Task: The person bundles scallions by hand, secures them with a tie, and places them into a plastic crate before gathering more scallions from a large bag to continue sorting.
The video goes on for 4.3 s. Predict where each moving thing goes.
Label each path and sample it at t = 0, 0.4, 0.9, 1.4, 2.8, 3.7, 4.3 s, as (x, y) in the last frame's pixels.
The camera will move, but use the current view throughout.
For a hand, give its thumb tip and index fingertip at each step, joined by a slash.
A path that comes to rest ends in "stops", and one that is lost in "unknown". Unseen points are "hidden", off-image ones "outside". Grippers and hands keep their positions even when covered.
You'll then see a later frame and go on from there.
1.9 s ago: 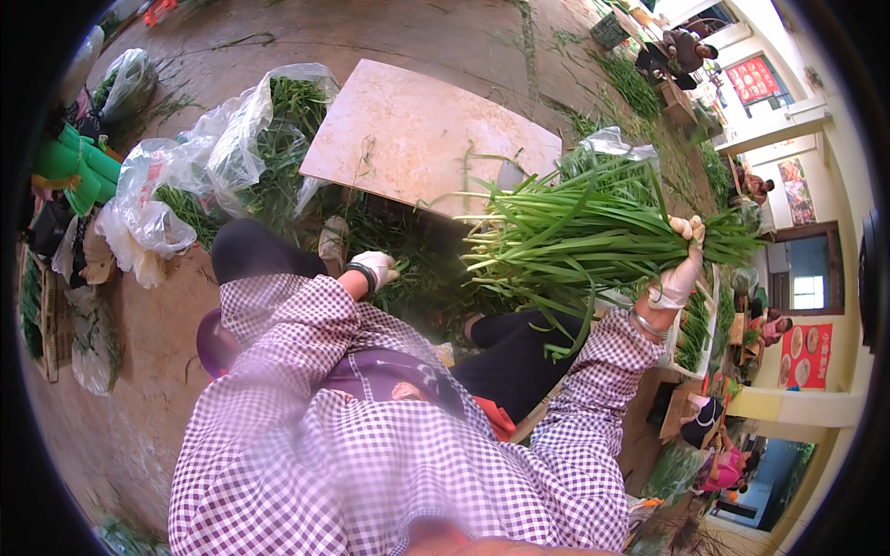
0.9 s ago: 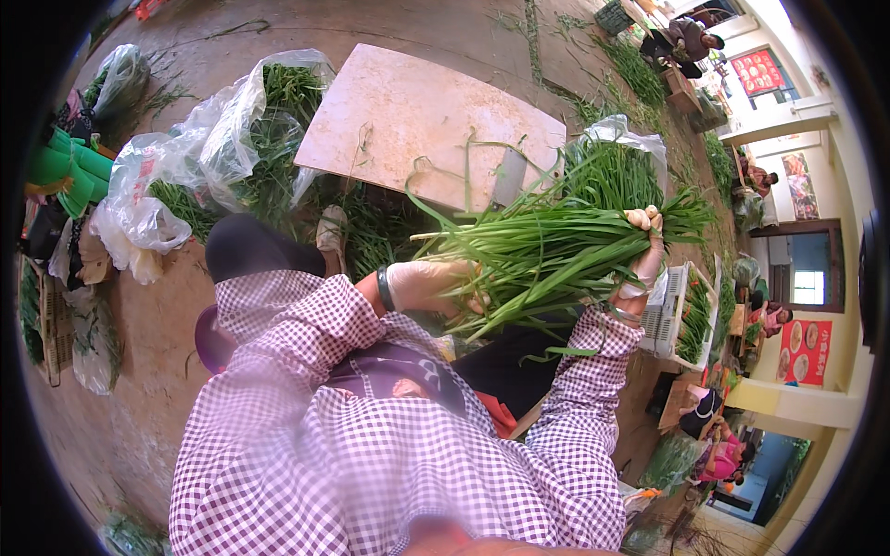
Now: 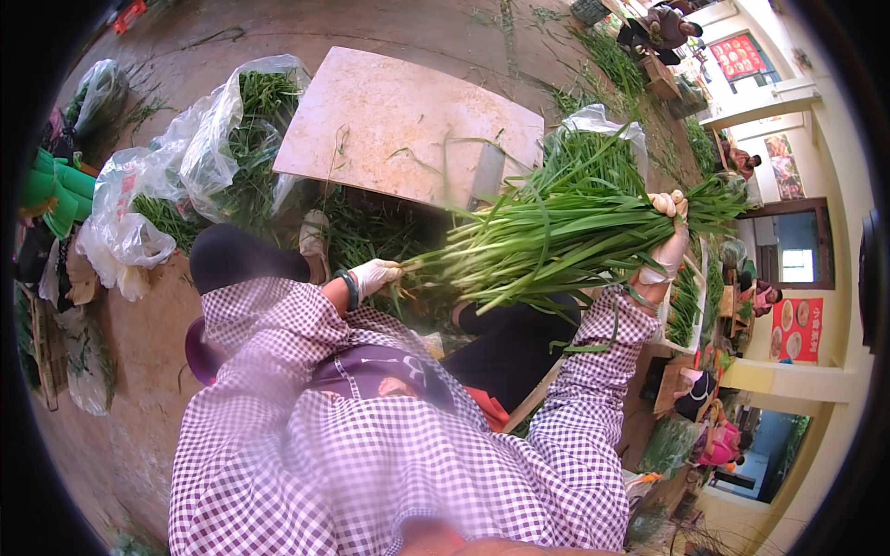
bunch of green scallions: (573, 236) (551, 235) (547, 238) (553, 237) (581, 225) (583, 230) (591, 230)
left hand: (402, 267)/(404, 279) (441, 245)/(462, 245) (434, 230)/(475, 249) (437, 271)/(446, 283) (435, 250)/(441, 257) (435, 267)/(438, 244) (414, 244)/(416, 251)
right hand: (685, 201)/(678, 205) (653, 198)/(647, 197) (638, 211)/(634, 210) (648, 196)/(642, 192) (666, 192)/(654, 185) (681, 199)/(675, 194) (697, 207)/(690, 199)

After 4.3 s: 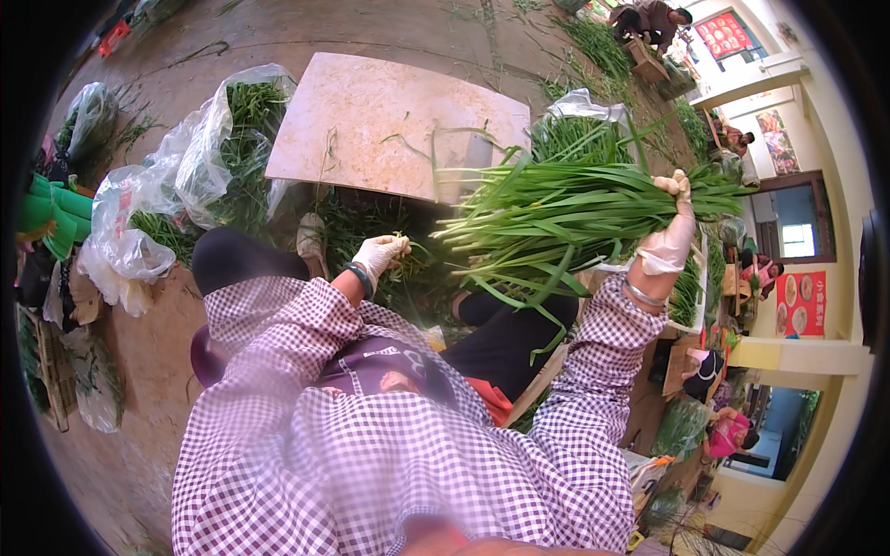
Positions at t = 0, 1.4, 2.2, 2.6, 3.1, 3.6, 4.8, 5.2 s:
bunch of green scallions: (581, 211) (580, 228) (575, 230) (580, 254) (569, 268) (549, 275) (540, 277) (570, 285)
left hand: (409, 238)/(411, 245) (415, 254)/(415, 256) (461, 236)/(461, 225) (443, 250)/(448, 239) (426, 216)/(447, 220) (440, 242)/(439, 228) (453, 217)/(459, 225) (428, 243)/(426, 245)
right hand: (685, 181)/(678, 174) (688, 200)/(678, 195) (679, 199)/(670, 197) (691, 236)/(682, 244) (683, 254)/(677, 258) (637, 269)/(627, 263) (605, 285)/(598, 276) (663, 292)/(663, 285)

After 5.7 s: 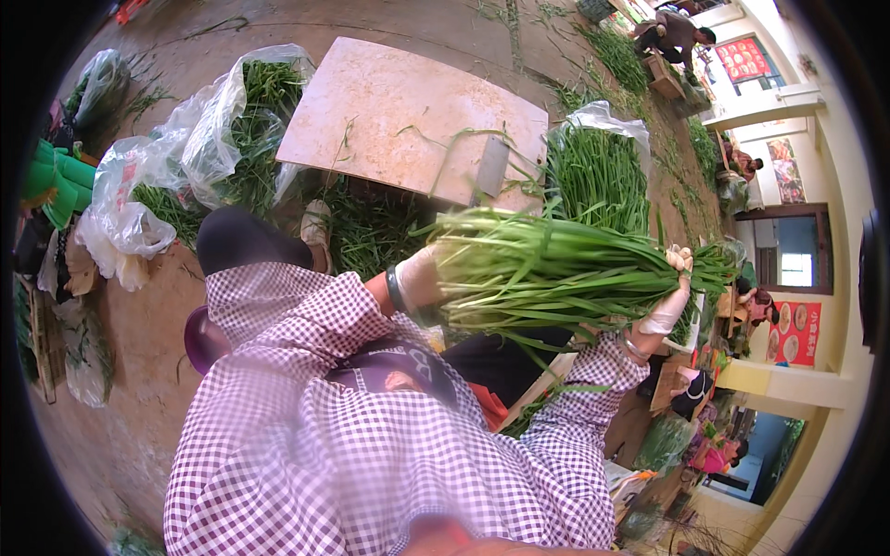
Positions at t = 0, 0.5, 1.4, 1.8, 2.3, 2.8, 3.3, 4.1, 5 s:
bunch of green scallions: (567, 271) (558, 261) (559, 254) (559, 252) (559, 250) (578, 245) (596, 248) (576, 244) (571, 244)
left hand: (465, 254)/(492, 247) (438, 214)/(474, 214) (469, 236)/(477, 236) (480, 244)/(484, 237) (463, 243)/(469, 226) (420, 249)/(419, 249) (399, 277)/(397, 250) (456, 232)/(461, 230) (451, 241)/(472, 230)
right hand: (685, 253)/(681, 251) (666, 248)/(661, 237) (654, 236)/(650, 233) (654, 228)/(649, 225) (660, 223)/(654, 221) (692, 233)/(685, 228) (695, 235)/(690, 231) (673, 218)/(667, 215) (674, 214)/(667, 210)

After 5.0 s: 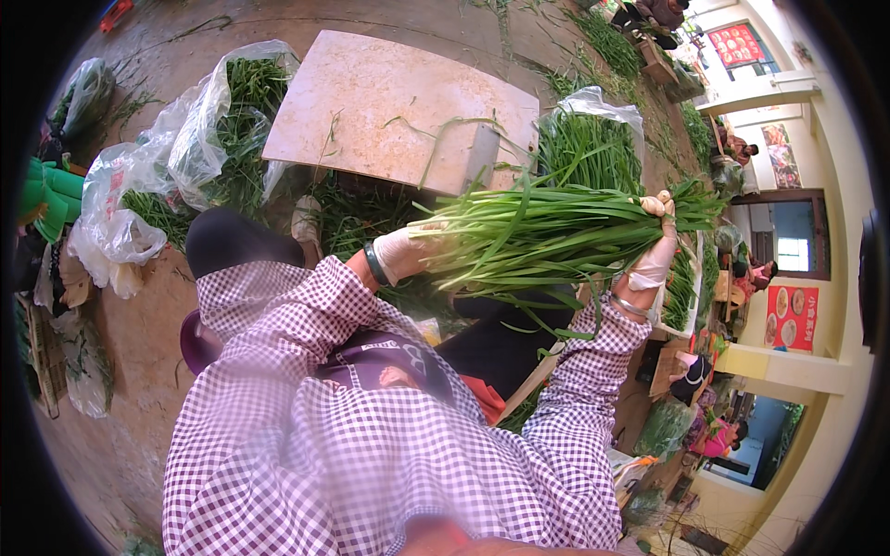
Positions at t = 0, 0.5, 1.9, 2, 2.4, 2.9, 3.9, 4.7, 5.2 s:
bunch of green scallions: (567, 234) (568, 240) (581, 249) (580, 248) (583, 250) (602, 258) (587, 257) (572, 240) (556, 229)
left hand: (444, 233)/(465, 221) (439, 243)/(464, 244) (459, 248)/(461, 245) (459, 246)/(460, 243) (437, 229)/(443, 236) (435, 246)/(441, 227) (441, 239)/(442, 242) (434, 218)/(473, 238) (439, 223)/(465, 235)
right hand: (673, 202)/(665, 198) (680, 210)/(673, 206) (690, 226)/(681, 226) (688, 224)/(679, 223) (693, 231)/(684, 228) (713, 260)/(716, 258) (706, 247)/(699, 246) (684, 212)/(677, 210) (648, 199)/(647, 199)

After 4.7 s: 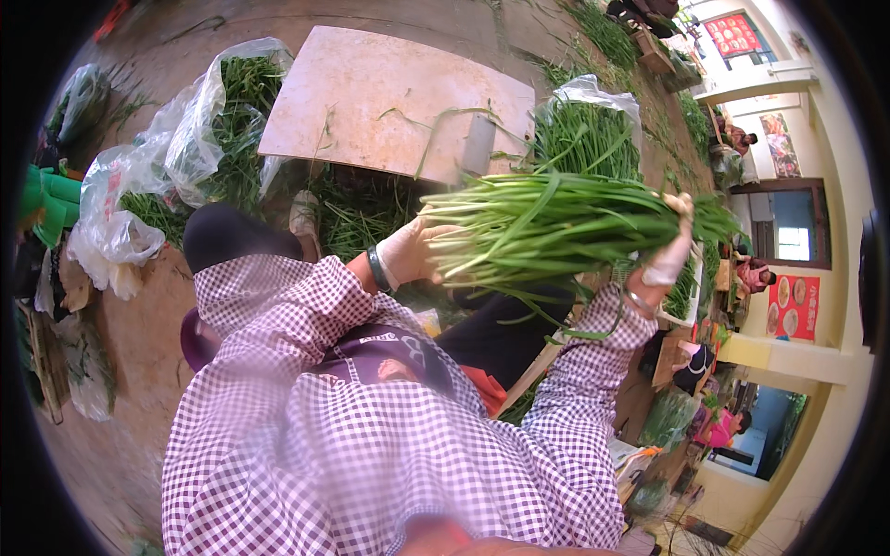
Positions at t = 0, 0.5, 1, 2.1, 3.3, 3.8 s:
bunch of green scallions: (567, 225) (552, 215) (570, 195) (579, 202) (574, 208) (566, 208)
left hand: (428, 206)/(468, 226) (433, 211)/(461, 223) (420, 227)/(425, 222) (421, 227)/(418, 205) (410, 238)/(408, 223) (425, 218)/(457, 214)
right hand: (680, 196)/(673, 194) (644, 185)/(644, 185) (662, 166)/(661, 169) (672, 175)/(669, 172) (671, 177)/(665, 172) (665, 181)/(662, 184)

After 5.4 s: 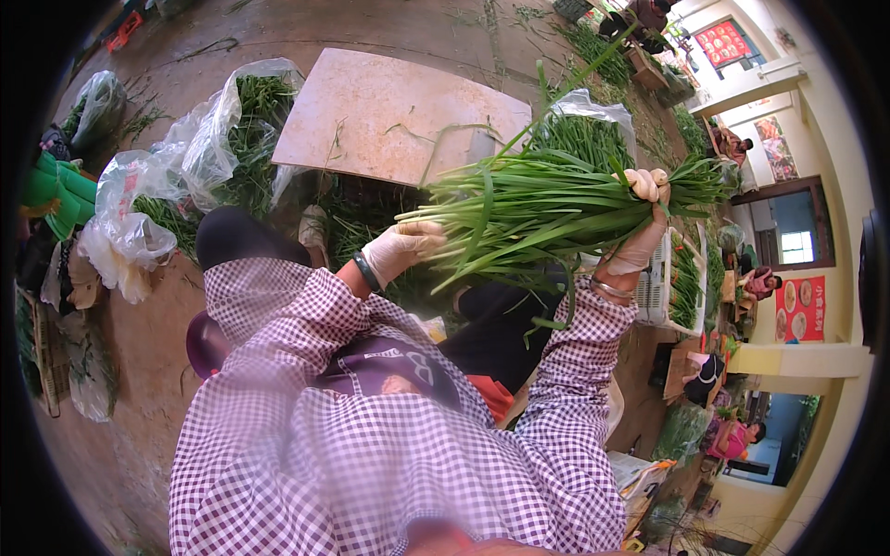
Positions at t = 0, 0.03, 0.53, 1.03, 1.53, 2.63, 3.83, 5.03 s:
bunch of green scallions: (556, 206) (557, 206) (550, 205) (552, 206) (559, 206) (572, 211) (519, 137) (285, 151)
left hand: (429, 237)/(445, 228) (428, 238)/(442, 229) (464, 233)/(466, 213) (449, 221)/(454, 206) (467, 211)/(476, 198) (423, 235)/(421, 231) (538, 185)/(521, 135) (244, 78)/(251, 82)
right hand: (668, 186)/(664, 189) (668, 185)/(663, 188) (653, 175)/(645, 177) (658, 178)/(651, 178) (656, 174)/(650, 174) (685, 188)/(678, 190) (504, 110)/(508, 95) (387, 236)/(381, 223)

